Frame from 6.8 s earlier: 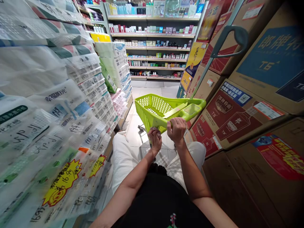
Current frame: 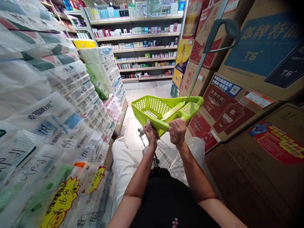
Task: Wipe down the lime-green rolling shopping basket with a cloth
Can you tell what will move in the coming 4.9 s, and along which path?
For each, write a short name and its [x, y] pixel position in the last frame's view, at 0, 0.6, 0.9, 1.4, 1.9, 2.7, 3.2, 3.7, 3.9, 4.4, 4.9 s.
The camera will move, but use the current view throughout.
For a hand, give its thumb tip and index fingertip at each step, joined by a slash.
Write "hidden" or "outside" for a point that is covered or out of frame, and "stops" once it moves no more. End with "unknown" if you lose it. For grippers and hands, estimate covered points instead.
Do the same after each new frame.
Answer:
lime-green shopping cart: [161, 114] [160, 117] [159, 119] [157, 121] [156, 120] stops
small pinkish cloth: [149, 127] [154, 120] [155, 121] [157, 124] [153, 124] [151, 126] [138, 125] [133, 127] [122, 126] [119, 127] [113, 133]
left hand: [149, 124]/[149, 124] [156, 119]/[157, 119] [158, 122]/[158, 121] [160, 124]/[160, 123] [154, 125]/[154, 123] [149, 124]/[150, 124] [137, 126]/[139, 124] [133, 129]/[136, 125] [124, 129]/[126, 126] [118, 128]/[119, 127] [121, 131]/[121, 131]
right hand: [169, 128]/[167, 127] [186, 128]/[181, 129] [196, 122]/[190, 127] [176, 129]/[174, 125] [175, 127]/[171, 123] [166, 127]/[163, 122] [162, 127]/[159, 122] [149, 129]/[147, 125] [144, 130]/[143, 127] [143, 130]/[142, 127] [148, 128]/[146, 125]

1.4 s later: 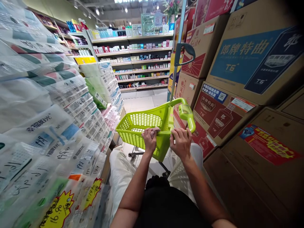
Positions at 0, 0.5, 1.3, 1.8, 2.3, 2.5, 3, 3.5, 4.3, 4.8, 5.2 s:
small pinkish cloth: [154, 132] [150, 132] [148, 133] [136, 133] [131, 135] [120, 135] [117, 135] [111, 142] [133, 137] [149, 134] [161, 133]
left hand: [156, 131]/[157, 130] [151, 133]/[151, 130] [146, 132]/[147, 131] [135, 134]/[137, 132] [131, 137]/[133, 133] [122, 138]/[124, 134] [116, 137]/[117, 135] [119, 139]/[119, 139] [137, 138]/[136, 137] [151, 135]/[150, 134] [162, 134]/[159, 130]
right hand: [171, 135]/[170, 132] [171, 134]/[167, 130] [162, 133]/[160, 129] [159, 134]/[156, 130] [146, 136]/[144, 133] [141, 138]/[140, 135] [141, 138]/[140, 135] [145, 136]/[143, 133] [154, 134]/[151, 131] [163, 130]/[159, 126] [172, 129]/[167, 123]

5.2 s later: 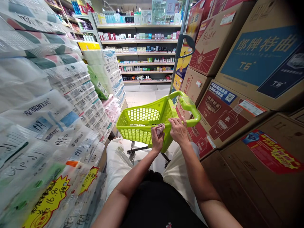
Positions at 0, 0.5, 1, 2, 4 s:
small pinkish cloth: [160, 129] [165, 129] [159, 136] [140, 134] hidden
left hand: [161, 131]/[159, 126] [165, 134]/[168, 130] [161, 139]/[165, 138] [140, 137]/[142, 135] unknown
right hand: [172, 127]/[167, 120] [180, 125]/[175, 118] [168, 127]/[165, 123] [154, 129]/[151, 125] [168, 125]/[165, 121]

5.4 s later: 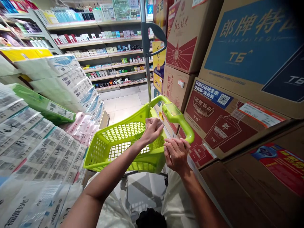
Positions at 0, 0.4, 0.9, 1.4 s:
lime-green shopping cart: [137, 139] [135, 134] [137, 134] [142, 144]
small pinkish cloth: [152, 123] [150, 115] [146, 111] [142, 108]
left hand: [162, 126]/[161, 123] [160, 114]/[156, 113] unknown
right hand: [166, 148]/[163, 147] [166, 141]/[164, 141] [175, 131]/[172, 133] [181, 119]/[181, 123]

